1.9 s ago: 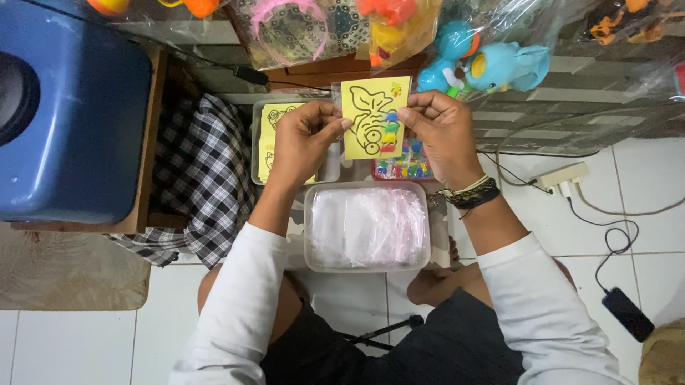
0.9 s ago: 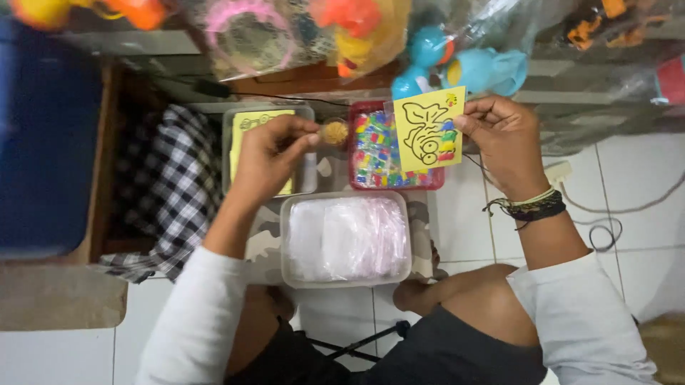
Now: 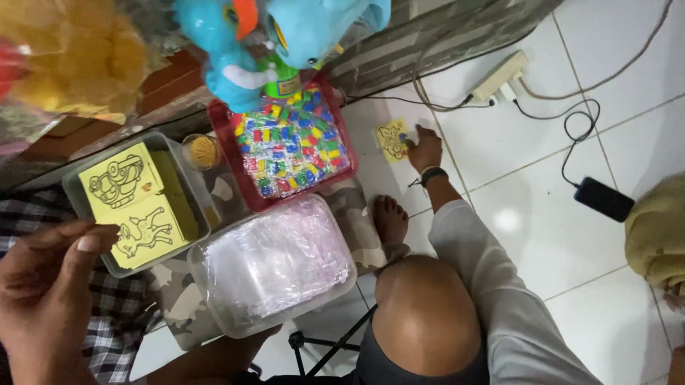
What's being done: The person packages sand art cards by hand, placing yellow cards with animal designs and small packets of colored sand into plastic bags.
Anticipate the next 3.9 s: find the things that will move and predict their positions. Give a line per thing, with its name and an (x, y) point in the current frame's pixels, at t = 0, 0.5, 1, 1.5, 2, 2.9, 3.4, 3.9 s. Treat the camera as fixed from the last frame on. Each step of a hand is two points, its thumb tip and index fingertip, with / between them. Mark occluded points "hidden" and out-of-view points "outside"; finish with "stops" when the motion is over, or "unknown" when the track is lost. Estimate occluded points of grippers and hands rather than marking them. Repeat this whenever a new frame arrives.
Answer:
bagged yellow fish card with sand packets: (393, 140) (385, 136) (378, 134) (374, 132) (373, 128) hidden hidden hidden
clear plastic zip bag: hidden hidden hidden hidden hidden hidden (282, 238) (266, 247)
left hand: (91, 240)/(84, 233) (108, 239)/(100, 232) (118, 242)/(110, 234) (116, 244)/(108, 235) (195, 253)/(196, 236) (268, 246)/(257, 221) (256, 248)/(256, 239) (249, 272)/(239, 235)
right hand: (409, 142)/(418, 126) (378, 175)/(378, 152) (372, 173)/(370, 149) (368, 172)/(366, 148) (372, 163)/(375, 152) (321, 225)/(317, 205) (300, 235)/(283, 201) (282, 226)/(274, 222)

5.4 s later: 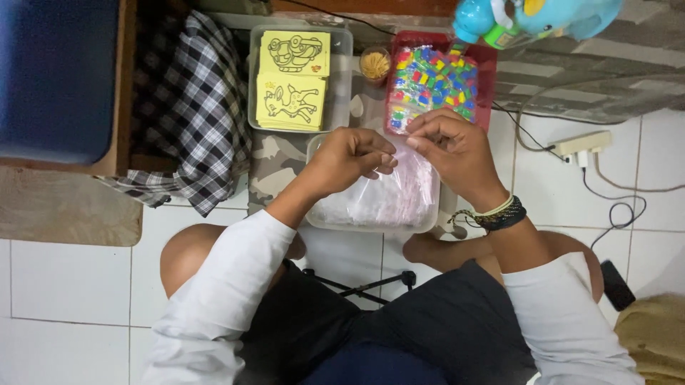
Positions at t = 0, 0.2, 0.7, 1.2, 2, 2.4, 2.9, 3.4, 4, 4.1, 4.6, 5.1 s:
yellow car card: (294, 53) (294, 53) (294, 53) (298, 50) (314, 46) outside (452, 58) (425, 76) (402, 97) (395, 107) (371, 127) (383, 122)
clear plastic zip bag: (398, 155) (364, 100) (274, 49) (244, 28) (264, 24) (356, 61) (388, 110) (393, 105) (400, 99) (404, 99) (391, 106) (396, 101)
left hand: (384, 158)/(393, 152) (337, 118)/(340, 109) (261, 79)/(261, 72) (248, 66)/(248, 54) (262, 58)/(263, 46) (333, 94)/(335, 89) (378, 132)/(382, 126) (377, 135)/(383, 126) (377, 134)/(377, 132) (379, 133)/(378, 130) (379, 122)/(376, 115) (374, 136)/(379, 125)
right hand: (408, 143)/(411, 139) (407, 102)/(405, 89) (311, 67)/(318, 59) (325, 75)/(338, 67) (356, 41)/(363, 49) (524, 15)/(538, 30) (487, 58)/(495, 54) (472, 67)/(474, 61) (441, 80)/(449, 75) (429, 92)/(435, 87) (399, 111)/(396, 103) (416, 95)/(414, 87)

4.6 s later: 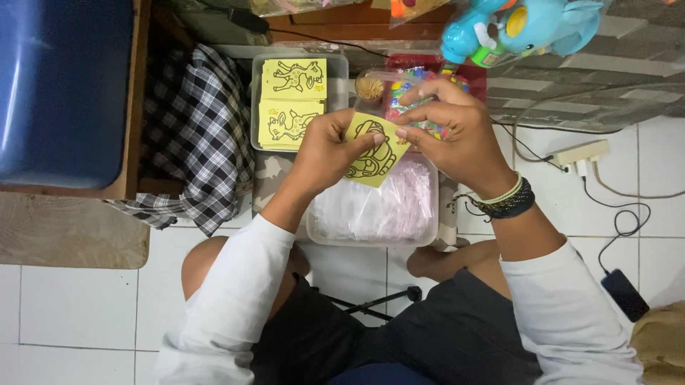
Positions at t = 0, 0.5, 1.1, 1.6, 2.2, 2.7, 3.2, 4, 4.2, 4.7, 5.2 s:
yellow car card: (374, 149) (390, 142) (365, 117) (332, 110) (368, 124) (397, 130) (393, 131) (379, 123) (309, 88) (111, 58) outside
clear plastic zip bag: (391, 126) (395, 121) (362, 89) (359, 86) (381, 105) (389, 114) (389, 116) (385, 107) (332, 64) (301, 59) (297, 56)
strip of colored sand packets: hidden hidden hidden hidden (454, 63) (436, 73) (416, 103) (384, 135) (347, 104) (316, 99) (309, 96)
left hand: (380, 141)/(377, 135) (375, 153)/(380, 143) (350, 126)/(351, 118) (348, 124)/(346, 117) (356, 138)/(353, 128) (362, 146)/(358, 140) (364, 148)/(355, 145) (362, 143)/(366, 126) (323, 105)/(322, 91) (292, 102)/(287, 90) (286, 98)/(281, 85)
right hand: (398, 131)/(396, 124) (413, 116)/(411, 108) (431, 95)/(428, 89) (409, 116)/(408, 110) (448, 67)/(448, 41) (438, 75)/(432, 67) (428, 111)/(419, 98) (409, 92)/(409, 84) (428, 57)/(422, 50) (364, 81)/(372, 75) (370, 64)/(374, 66)

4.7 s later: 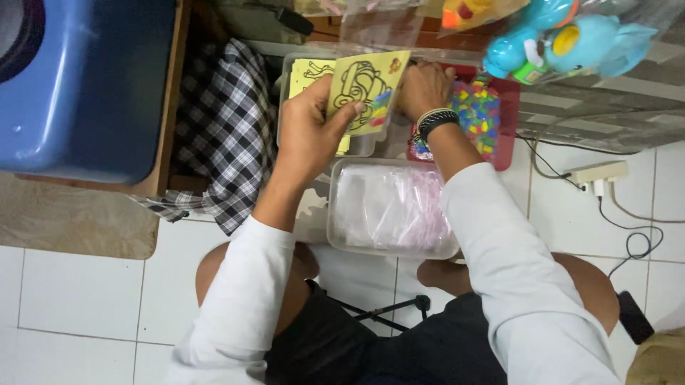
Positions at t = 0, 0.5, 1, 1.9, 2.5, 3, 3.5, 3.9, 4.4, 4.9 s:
yellow car card: (365, 92) (362, 88) (402, 112) (431, 135) (432, 136) (432, 127) (429, 134) (421, 133) (421, 134) (414, 136)
clear plastic zip bag: (371, 66) (370, 64) (418, 85) (457, 117) (455, 115) (438, 103) (441, 105) (432, 109) (433, 106) (426, 107)
strip of colored sand packets: (380, 108) (376, 105) (413, 124) (444, 150) (443, 152) (450, 150) (445, 155) (437, 150) (434, 151) (426, 149)
wooden toothpick: hidden hidden (526, 64) (474, 124) hidden hidden hidden hidden hidden hidden
left hand: (354, 109)/(351, 97) (351, 105)/(348, 91) (391, 127)/(387, 113) (417, 150)/(416, 141) (418, 151)/(422, 138) (419, 142)/(418, 133) (419, 147)/(418, 138) (420, 131)/(425, 103) (410, 111)/(383, 42) (410, 114)/(424, 106)
right hand: (403, 88)/(411, 82) (421, 74)/(425, 76) (579, 43)/(592, 51) (486, 109)/(494, 110) (493, 106)/(496, 106) (489, 111)/(490, 90) (481, 102)/(480, 101) (468, 107)/(467, 111) (470, 108)/(465, 113) (459, 107)/(473, 79)

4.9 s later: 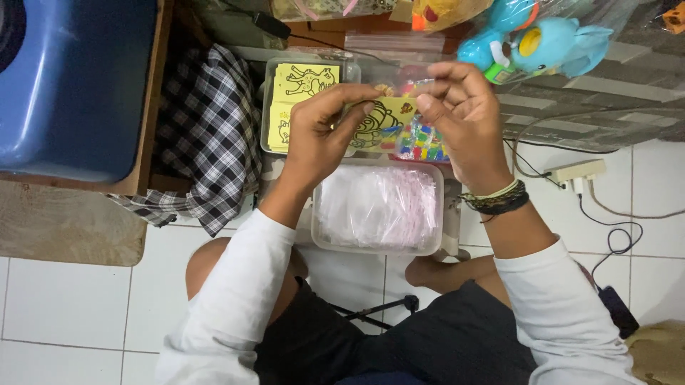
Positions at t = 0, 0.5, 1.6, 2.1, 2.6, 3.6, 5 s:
yellow car card: (379, 125) (384, 126) (383, 123) (385, 134) (389, 121) (482, 181) hidden
clear plastic zip bag: (389, 96) (393, 102) (383, 117) (385, 132) (389, 118) (483, 180) hidden
strip of colored sand packets: (391, 137) (398, 139) (400, 132) (401, 148) (411, 138) (492, 192) hidden
left hand: (373, 104)/(384, 94) (380, 107)/(386, 90) (372, 113)/(367, 106) (367, 114)/(369, 101) (363, 101)/(361, 86) (336, 110)/(335, 98) (314, 108)/(312, 102)
right hand: (419, 96)/(433, 69) (409, 109)/(415, 89) (411, 115)/(416, 109) (412, 106)/(416, 96) (417, 106)/(423, 99) (500, 181)/(501, 178) (447, 178)/(456, 163)

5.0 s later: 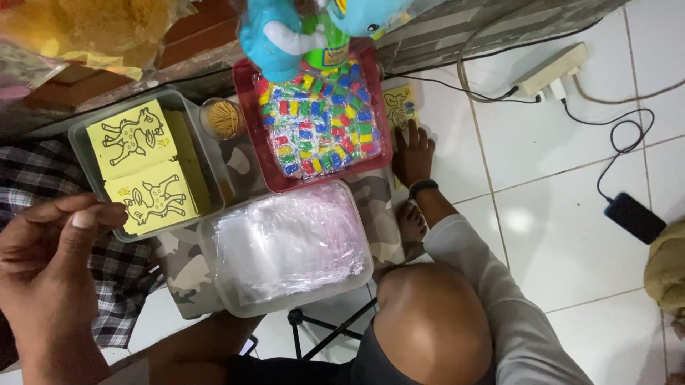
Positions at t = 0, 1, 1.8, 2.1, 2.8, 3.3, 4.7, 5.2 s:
clear plastic zip bag: hidden hidden hidden (310, 228) (287, 253) (274, 262) outside outside
left hand: (88, 214)/(82, 206) (163, 231)/(159, 212) (287, 232)/(284, 204) (274, 237)/(272, 212) (245, 265)/(255, 247) (257, 285)/(260, 251) (10, 260)/(2, 250) outside
right hand: (393, 148)/(399, 127) (409, 157)/(410, 143) (326, 218)/(323, 196) (334, 205)/(330, 184) (311, 244)/(301, 237) (266, 236)/(261, 225) (209, 179)/(198, 162) (179, 197)/(190, 151)

